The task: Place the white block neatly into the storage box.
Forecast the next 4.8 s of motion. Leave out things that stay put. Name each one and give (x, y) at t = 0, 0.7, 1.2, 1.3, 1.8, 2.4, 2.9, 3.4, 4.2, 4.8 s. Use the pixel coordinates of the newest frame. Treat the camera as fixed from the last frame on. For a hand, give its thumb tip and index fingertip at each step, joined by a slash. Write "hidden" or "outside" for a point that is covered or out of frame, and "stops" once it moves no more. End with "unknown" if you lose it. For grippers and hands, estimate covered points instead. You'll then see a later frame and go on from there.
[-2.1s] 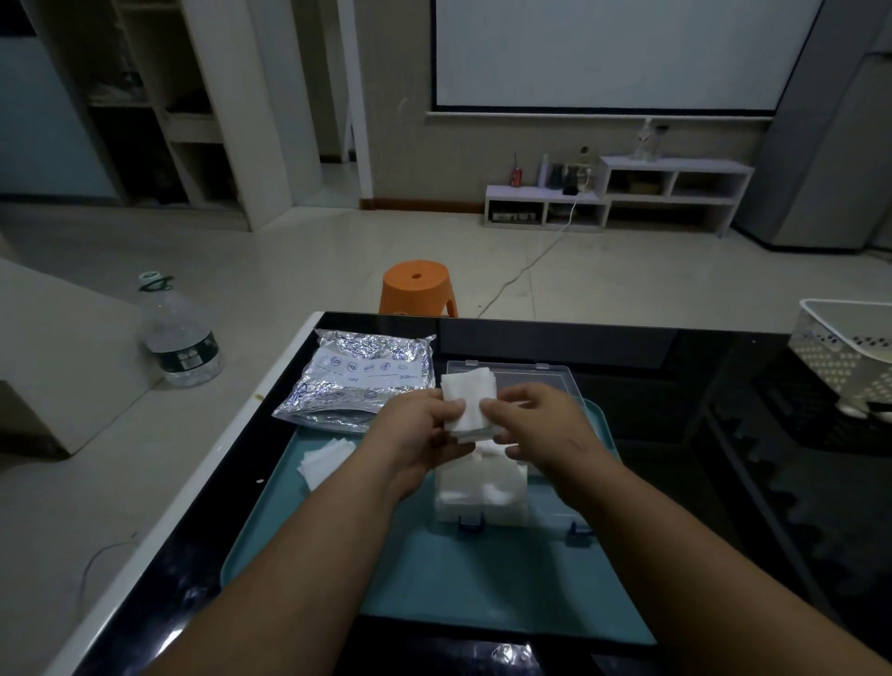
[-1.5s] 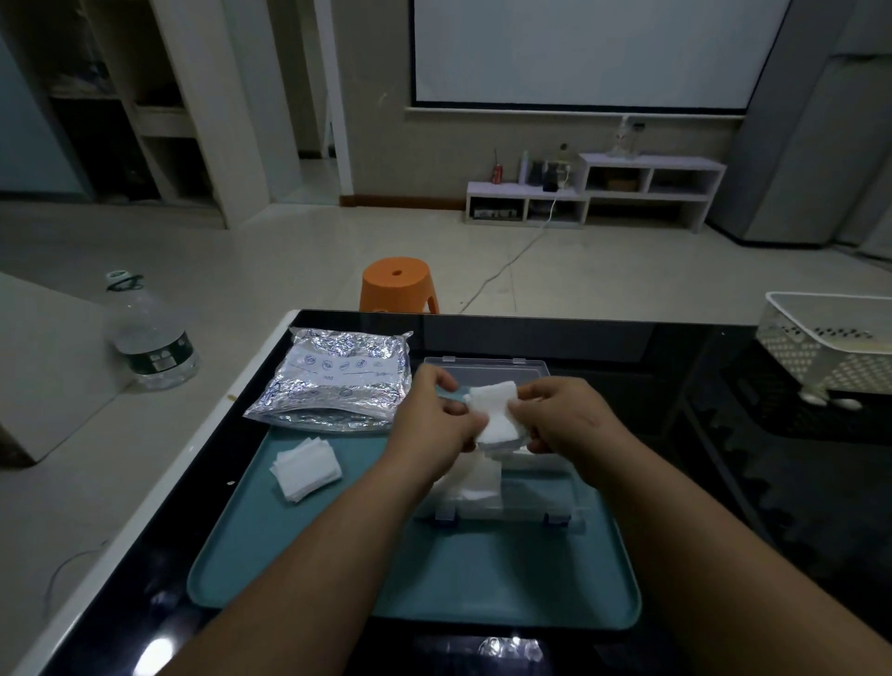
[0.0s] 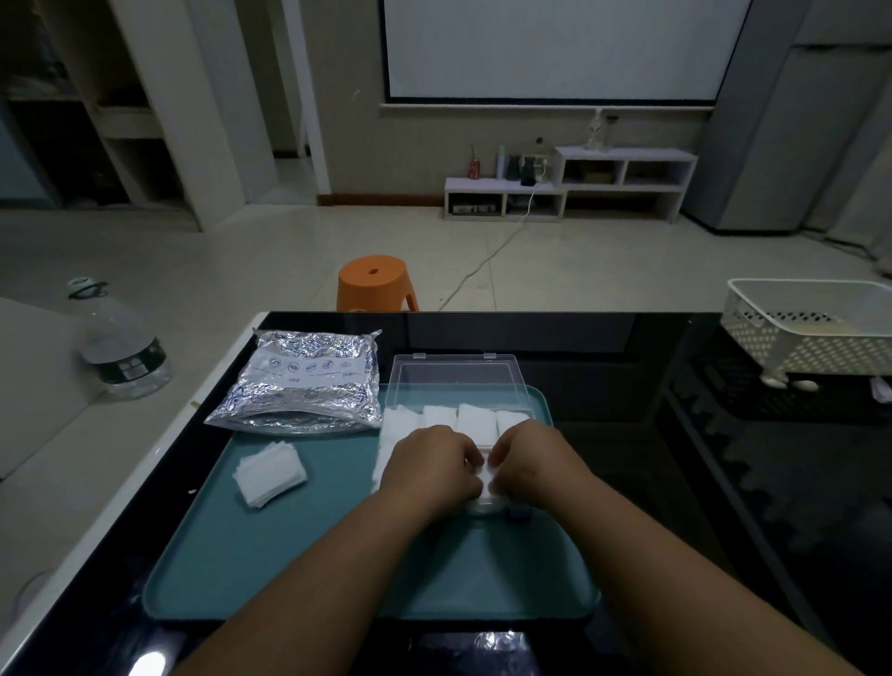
stack of white cotton pads: (485, 474) (482, 480) (461, 496) stops
stack of white cotton pads: (270, 473) (270, 473) (270, 473) (270, 473) (293, 469) (296, 473) (313, 443) (368, 424) (365, 401) (382, 423)
left hand: (477, 478)/(484, 458) (476, 463)/(474, 462) (376, 431)/(404, 424) (357, 428)/(378, 426) (271, 452)/(266, 439) (305, 479)/(280, 459) (311, 454)/(298, 415) (364, 415)/(358, 383) (374, 377)/(364, 356) (381, 363)/(398, 375)
right hand: (497, 477)/(493, 466) (502, 480)/(501, 461) (461, 427)/(450, 421) (446, 424)/(431, 407) (386, 436)/(371, 420) (395, 432)/(381, 418) (399, 425)/(388, 411) (381, 408)/(397, 389) (390, 401)/(402, 414) (367, 478)/(378, 344)

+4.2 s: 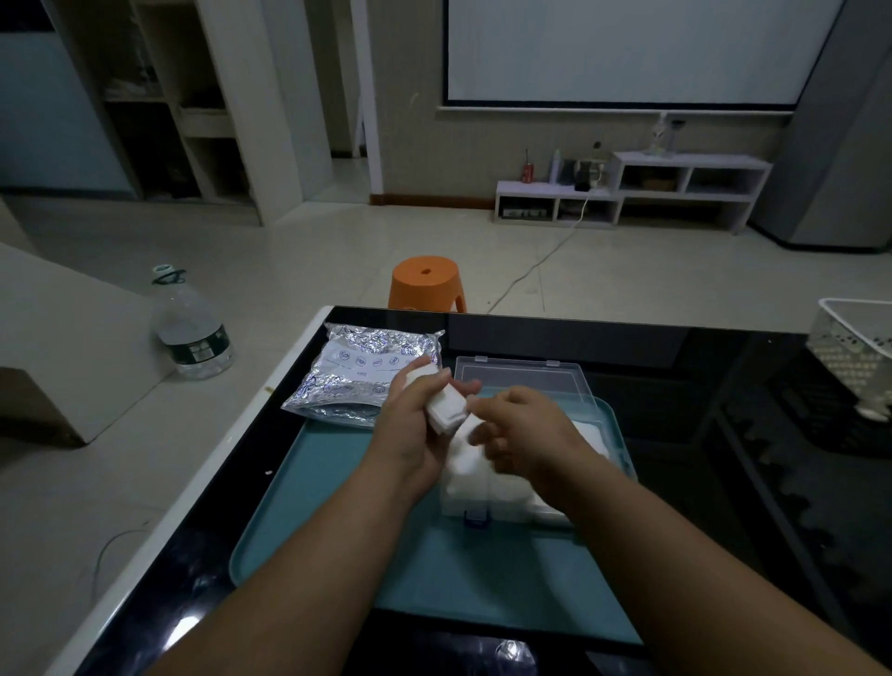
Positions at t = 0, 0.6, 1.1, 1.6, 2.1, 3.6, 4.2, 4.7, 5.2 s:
stack of white cotton pads: (440, 400) (456, 423) (465, 418) (471, 424) (455, 403) (612, 476) (611, 497) (560, 477) (560, 477)
clear plastic storage box: (525, 470) (525, 470) (525, 470) (525, 470) (525, 470) (525, 470) (525, 470) (537, 461) (510, 479)
left hand: (452, 377)/(441, 355) (462, 364)/(471, 377) (498, 415)/(475, 366) (490, 440)/(504, 395) (464, 398)/(471, 398) (584, 473)/(584, 462) (585, 492)/(589, 479) (458, 413)/(477, 380) (428, 434)/(440, 396)
right hand: (469, 402)/(479, 416) (445, 477)/(459, 344) (443, 461)/(468, 335) (454, 461)/(471, 343) (499, 392)/(508, 361) (602, 465)/(617, 456) (613, 485)/(597, 486) (602, 426)/(609, 391) (579, 427)/(578, 424)

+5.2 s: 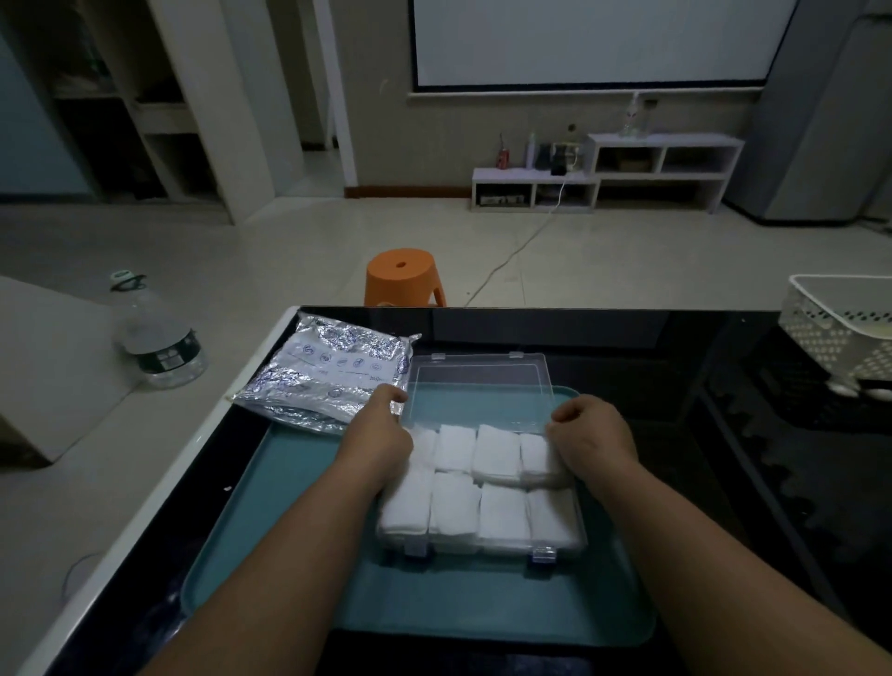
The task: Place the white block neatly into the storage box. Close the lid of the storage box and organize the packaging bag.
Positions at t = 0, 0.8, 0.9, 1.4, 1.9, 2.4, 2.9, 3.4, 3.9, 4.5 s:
clear plastic storage box: (479, 481) (458, 459) (459, 460) (461, 457) (458, 455) (456, 450) (456, 450) (455, 451) (453, 454) (511, 434)
left hand: (395, 437)/(408, 397) (358, 397)/(380, 400) (378, 416)/(392, 406) (394, 460)/(400, 421) (399, 462)/(398, 429) (433, 499)/(401, 438) (438, 492)/(403, 438) (410, 486)/(405, 418) (413, 452)/(391, 403) (431, 477)/(460, 436)
right hand: (551, 421)/(550, 418) (558, 375)/(541, 393) (529, 390)/(534, 403) (534, 470)/(531, 414) (524, 462)/(528, 433) (488, 501)/(512, 441) (494, 501)/(512, 442) (497, 482)/(518, 424) (506, 474)/(508, 425) (502, 439)/(511, 436)

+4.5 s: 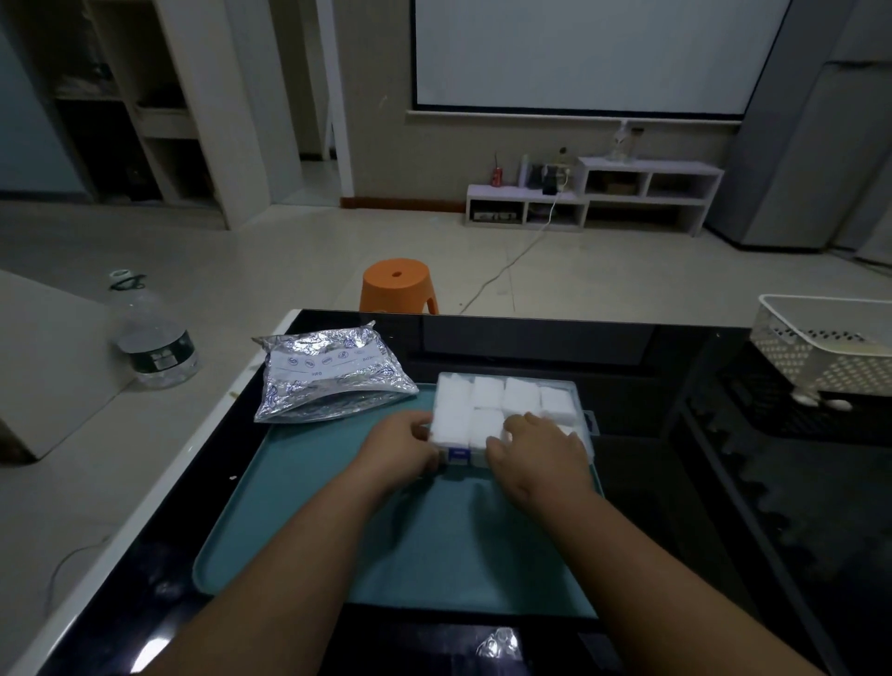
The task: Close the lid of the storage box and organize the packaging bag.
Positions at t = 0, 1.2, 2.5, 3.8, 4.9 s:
clear plastic storage box: (507, 418) (494, 431) stops
silver foil packaging bag: (332, 374) (441, 373) (432, 377) (451, 362) (460, 358)
left hand: (428, 468)/(456, 432) (391, 397)/(407, 393) (490, 416)/(481, 412) (363, 347)/(361, 344) (381, 361)/(372, 362)
right hand: (495, 433)/(503, 432) (513, 395)/(505, 394) (496, 416)/(489, 402) (534, 344)/(532, 351) (538, 348)/(542, 371)

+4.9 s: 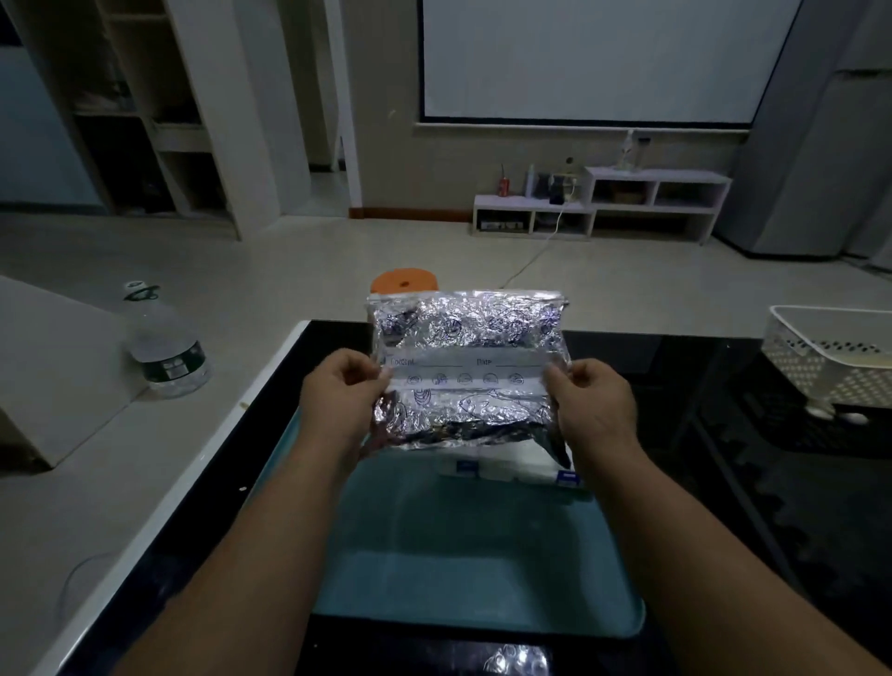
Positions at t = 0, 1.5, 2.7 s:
silver foil packaging bag: (468, 371) (373, 396) (349, 405)
left hand: (389, 374)/(380, 375) (298, 427)/(305, 400) (322, 458)/(335, 444)
right hand: (546, 361)/(551, 384) (445, 421)/(425, 403) (388, 470)/(395, 448)

